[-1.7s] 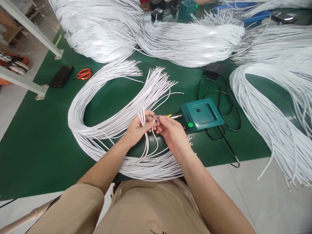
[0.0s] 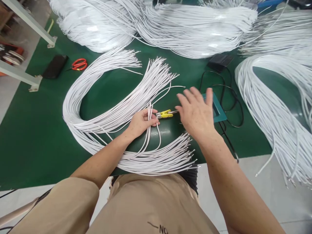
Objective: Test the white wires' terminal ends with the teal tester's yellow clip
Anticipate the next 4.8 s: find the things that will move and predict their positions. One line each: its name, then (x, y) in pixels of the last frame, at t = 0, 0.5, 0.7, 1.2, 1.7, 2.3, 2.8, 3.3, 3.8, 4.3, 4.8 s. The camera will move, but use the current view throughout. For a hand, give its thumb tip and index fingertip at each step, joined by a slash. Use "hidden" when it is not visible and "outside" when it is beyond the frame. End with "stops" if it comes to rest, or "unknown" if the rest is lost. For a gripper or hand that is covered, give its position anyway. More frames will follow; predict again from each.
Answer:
few white wires: (149, 127) (143, 120) (146, 126) (147, 129) (145, 129) (145, 129) (146, 129) (146, 129) (146, 129) (147, 129) (149, 129)
left hand: (160, 120)/(157, 112) (154, 119)/(150, 109) (153, 117)/(153, 111) (158, 126)/(150, 117) (156, 119)/(145, 117) (155, 120)/(152, 110) (155, 124)/(158, 113) (153, 123)/(156, 113) (153, 123)/(158, 109) (155, 120)/(155, 111) (158, 120)/(156, 111)
right hand: (178, 106)/(176, 95) (146, 133)/(147, 134) (151, 141)/(148, 142) (151, 113)/(155, 117) (154, 113)/(156, 117) (157, 110)/(157, 118) (161, 114)/(158, 121) (159, 117)/(158, 123) (158, 110)/(157, 118) (168, 111)/(165, 111) (173, 112)/(167, 115)

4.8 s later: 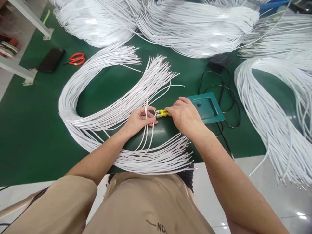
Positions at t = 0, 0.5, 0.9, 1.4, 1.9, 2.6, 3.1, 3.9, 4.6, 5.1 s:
few white wires: (147, 127) (147, 127) (142, 126) (141, 129) (154, 154) (161, 167) (129, 128) (122, 127) (138, 128) (144, 131)
left hand: (157, 118)/(155, 110) (156, 120)/(155, 111) (152, 120)/(150, 108) (152, 126)/(152, 119) (168, 150)/(170, 135) (171, 162)/(167, 140) (137, 119)/(137, 108) (133, 114)/(137, 115) (145, 117)/(145, 108) (151, 117)/(154, 105)
right hand: (172, 112)/(167, 114) (181, 103)/(182, 90) (144, 136)/(144, 136) (153, 135)/(150, 134) (170, 140)/(169, 154) (173, 154)/(173, 158) (136, 102)/(136, 105) (129, 92)/(131, 105) (148, 105)/(146, 107) (157, 111)/(156, 113)

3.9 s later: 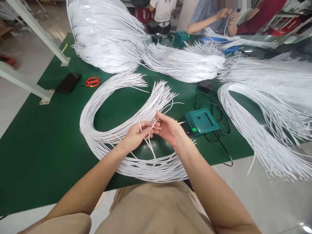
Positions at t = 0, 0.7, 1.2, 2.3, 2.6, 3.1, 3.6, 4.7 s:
few white wires: (148, 138) (159, 138) (160, 141) (164, 142) stops
left hand: (154, 128)/(155, 128) (163, 129)/(160, 122) (167, 129)/(166, 120) (170, 133)/(165, 125) (168, 132)/(164, 125) (167, 130)/(164, 122) (166, 131)/(164, 123) (168, 133)/(165, 125)
right hand: (156, 111)/(156, 120) (166, 120)/(164, 122) (170, 125)/(168, 126) (180, 121)/(175, 116) (184, 118)/(182, 108) (169, 125)/(166, 128) (167, 125)/(167, 129) (179, 123)/(176, 124)

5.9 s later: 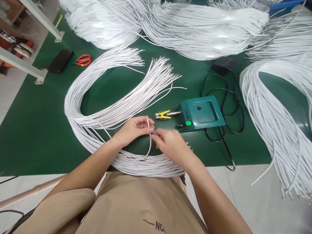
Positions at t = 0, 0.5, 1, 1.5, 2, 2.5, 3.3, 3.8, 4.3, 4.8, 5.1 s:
thick bundle of white wires: (145, 166) (145, 166) (145, 166) (145, 166) (145, 166) (145, 166) (145, 166) (145, 166) (135, 166) (132, 148) (45, 77)
few white wires: (150, 135) (151, 133) (151, 133) (148, 133) (151, 132) (152, 131) (149, 132) (168, 145) (168, 145) hidden hidden
left hand: (153, 130)/(152, 123) (156, 129)/(151, 116) (155, 128)/(152, 109) (154, 127)/(154, 112) (156, 124)/(154, 114) (157, 123)/(155, 114) (153, 124)/(150, 113) (142, 152)/(148, 133) (117, 165)/(129, 156) (113, 150)/(116, 150) (64, 66)/(61, 61)
right hand: (153, 134)/(154, 141) (152, 116)/(153, 121) (149, 109)/(151, 119) (151, 116)/(152, 118) (162, 114)/(162, 112) (171, 114)/(166, 115) (200, 102)/(201, 94) (232, 122)/(225, 123) stops

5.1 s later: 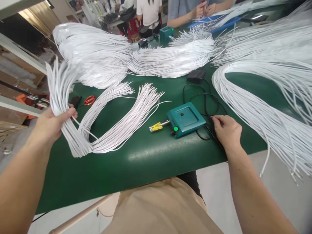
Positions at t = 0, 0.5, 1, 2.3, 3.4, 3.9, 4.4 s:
teal tester box: (186, 120) (186, 120) (186, 120) (186, 120) (186, 120) (181, 120) (176, 110)
thick bundle of white wires: (66, 120) (91, 126) (90, 116) stops
handful of white wires: hidden hidden hidden (143, 119) (144, 116) (130, 101) (141, 118)
left hand: (77, 110)/(75, 107) (99, 110)/(87, 110) (116, 109)/(110, 99) (146, 125)/(138, 117) (143, 124)/(146, 118) (137, 108)/(138, 104) (145, 107)/(145, 107)
right hand: (215, 118)/(212, 120) (215, 118)/(212, 119) (215, 118)/(212, 119) (215, 118)/(213, 119) (215, 116)/(213, 117) (183, 130)/(172, 107) (179, 119)/(168, 100)

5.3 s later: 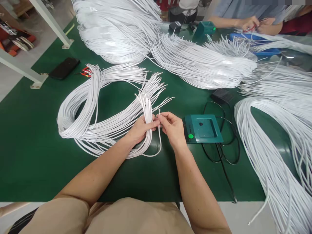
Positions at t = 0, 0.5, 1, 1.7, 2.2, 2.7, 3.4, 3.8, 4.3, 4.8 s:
left hand: (161, 123)/(155, 122) (160, 122)/(155, 122) (162, 127)/(157, 125) (160, 123)/(154, 122) (160, 124)/(153, 122) (160, 124)/(157, 118) (161, 129)/(161, 119) (161, 131)/(159, 121) (162, 132)/(160, 122) (160, 132)/(159, 125)
right hand: (158, 116)/(158, 118) (161, 115)/(160, 117) (167, 110)/(164, 121) (163, 114)/(160, 117) (167, 112)/(159, 115) (165, 119)/(160, 123) (175, 128)/(171, 127) (179, 125)/(173, 128) (185, 120)/(187, 110) (151, 155)/(152, 158)

